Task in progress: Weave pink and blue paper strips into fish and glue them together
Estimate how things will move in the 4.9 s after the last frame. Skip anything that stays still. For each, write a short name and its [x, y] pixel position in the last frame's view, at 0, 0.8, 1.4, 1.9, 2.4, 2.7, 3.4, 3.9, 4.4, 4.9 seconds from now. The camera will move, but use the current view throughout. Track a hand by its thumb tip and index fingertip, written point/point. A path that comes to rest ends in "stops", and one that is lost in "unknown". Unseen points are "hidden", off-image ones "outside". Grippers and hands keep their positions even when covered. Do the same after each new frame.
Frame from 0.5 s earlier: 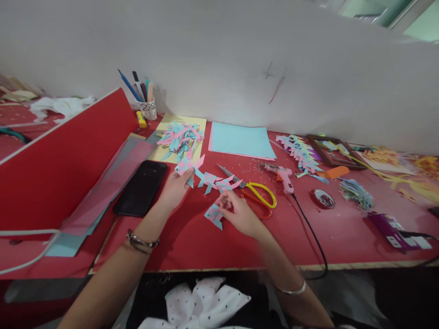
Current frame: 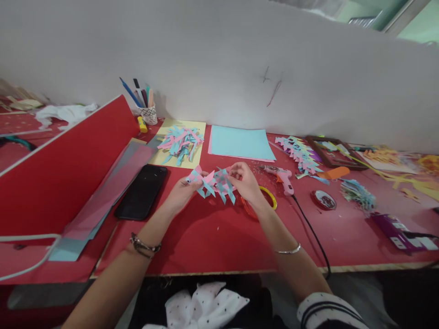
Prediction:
pink and blue woven paper fish: [195, 178] [192, 174] [192, 174] [194, 174] [193, 173] [189, 171] [189, 170] [199, 175] [203, 179] [204, 180]
pink and blue woven paper fish: [223, 182] [228, 185] [234, 180] [237, 181] [240, 179] stops
pink and blue woven paper fish: [208, 186] [208, 186] [208, 186] [208, 186] [208, 186] [208, 186] [215, 183] [230, 185] stops
left hand: [206, 182]/[205, 176] [201, 174]/[196, 179] [200, 175]/[196, 177] [202, 175]/[196, 179] [201, 174]/[195, 178] [197, 170]/[191, 175] [197, 171]/[191, 176] [205, 177]/[203, 179] [212, 183]/[208, 183] [212, 185]/[209, 184]
right hand: [228, 178]/[232, 171] [227, 190]/[232, 184] [241, 180]/[242, 168] [250, 179]/[245, 173] [250, 173]/[247, 175] [233, 185]/[226, 183] [217, 198]/[215, 198] [234, 181]/[233, 186] [230, 184]/[229, 186] [230, 185]/[229, 187]

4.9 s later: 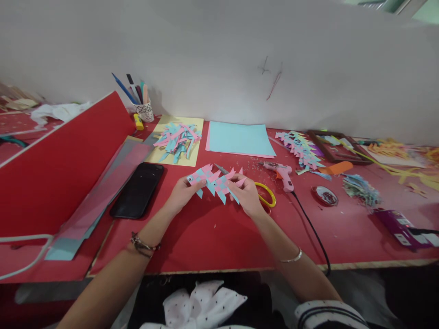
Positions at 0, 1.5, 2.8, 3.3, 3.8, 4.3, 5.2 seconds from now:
right hand: [226, 182]/[226, 184] [217, 188]/[217, 189] [220, 185]/[222, 189] [219, 186]/[220, 188] [219, 186]/[220, 183] stops

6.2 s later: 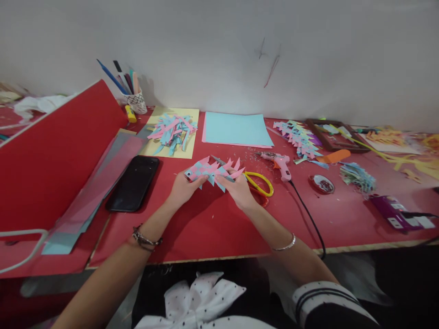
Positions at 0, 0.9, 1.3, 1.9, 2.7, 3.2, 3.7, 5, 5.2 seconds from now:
pink and blue woven paper fish: [198, 171] [199, 171] [199, 171] [204, 166] [207, 164] [197, 174] [198, 173] [204, 166] [203, 166]
pink and blue woven paper fish: [218, 175] [219, 176] [219, 176] [223, 172] [225, 170] [218, 176] [218, 177] [223, 172] [221, 172]
left hand: [207, 176]/[203, 180] [208, 177]/[204, 182] [208, 178]/[202, 182] [205, 172]/[199, 168] [187, 158]/[186, 170] [211, 177]/[209, 175] [210, 179]/[205, 183] [188, 162]/[183, 167] [189, 162]/[192, 160]
right hand: [214, 176]/[216, 175] [215, 177]/[216, 175] [214, 177]/[215, 176] [220, 172]/[221, 170] [224, 169]/[226, 169] [216, 178]/[215, 174] [215, 179]/[215, 177] [223, 172]/[225, 169] [221, 172]/[222, 169]

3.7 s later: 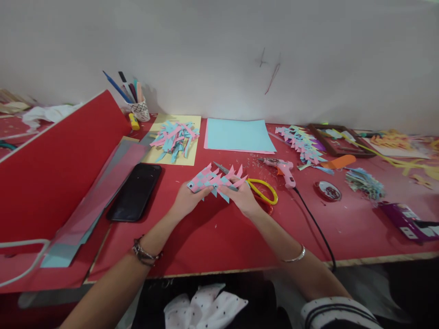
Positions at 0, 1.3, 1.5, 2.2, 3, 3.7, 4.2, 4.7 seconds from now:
pink and blue woven paper fish: [200, 181] [207, 174] [205, 174] [198, 177] [196, 176] [210, 167] [208, 169] [199, 177]
pink and blue woven paper fish: [221, 185] [225, 180] [224, 180] [218, 182] [217, 181] [227, 175] [225, 175] [220, 182]
left hand: [212, 187]/[208, 191] [190, 170]/[185, 175] [191, 170]/[194, 168] [211, 182]/[207, 183] [209, 179]/[205, 187] [189, 169]/[186, 173] [191, 166]/[200, 181] [212, 185]/[208, 189]
right hand: [217, 187]/[218, 185] [225, 181]/[227, 177] [223, 181]/[224, 177] [212, 186]/[212, 179] [212, 185]/[208, 182] [226, 176]/[226, 180] [224, 178]/[225, 182] [216, 185]/[214, 181]

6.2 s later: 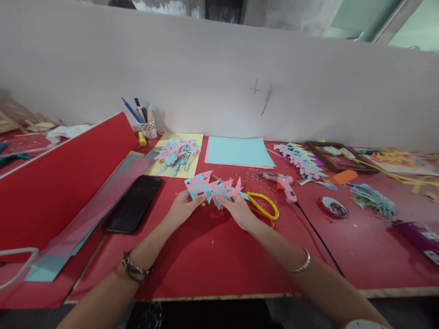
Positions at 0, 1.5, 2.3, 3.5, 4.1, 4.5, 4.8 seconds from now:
pink and blue woven paper fish: [198, 186] [209, 190] [211, 189] [218, 185] stops
pink and blue woven paper fish: [218, 192] [217, 211] [215, 212] [214, 209] [216, 213] [216, 213] [214, 216]
left hand: [209, 194]/[203, 203] [213, 206]/[212, 209] [213, 203]/[208, 208] [212, 199]/[212, 202] [213, 203]/[203, 213] [215, 206]/[207, 217] [214, 206]/[200, 216]
right hand: [214, 197]/[214, 199] [215, 207]/[225, 211] [216, 204]/[222, 213] [218, 202]/[217, 206] [217, 204]/[222, 211] stops

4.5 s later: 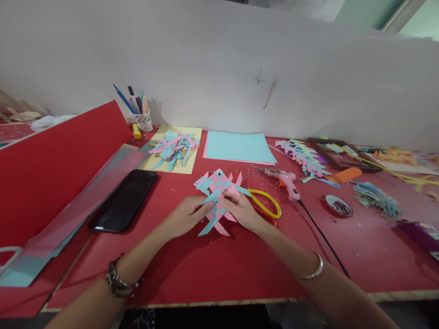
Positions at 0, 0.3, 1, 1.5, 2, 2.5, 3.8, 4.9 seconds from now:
pink and blue woven paper fish: [217, 183] [219, 185] [213, 186] [213, 185] [200, 173] [190, 175] [176, 173] [182, 177]
pink and blue woven paper fish: [215, 211] [213, 215] [209, 218] [210, 215] [209, 197] [206, 192] [200, 182] [202, 182]
pink hot glue gun: [287, 181] [287, 181] [287, 181] [287, 181] [287, 181] [287, 181] [294, 176] [256, 200]
left hand: [214, 203]/[206, 216] [213, 204]/[198, 215] [213, 201]/[207, 210] [214, 202]/[208, 208] [210, 191]/[207, 191] [212, 196]/[203, 207] [196, 180]/[190, 189] [199, 180]/[192, 194]
right hand: [217, 201]/[221, 208] [215, 203]/[218, 209] [214, 208]/[220, 216] [214, 206]/[215, 214] [213, 205]/[212, 200] [218, 199]/[217, 202] [292, 185]/[293, 178] [245, 201]/[253, 207]

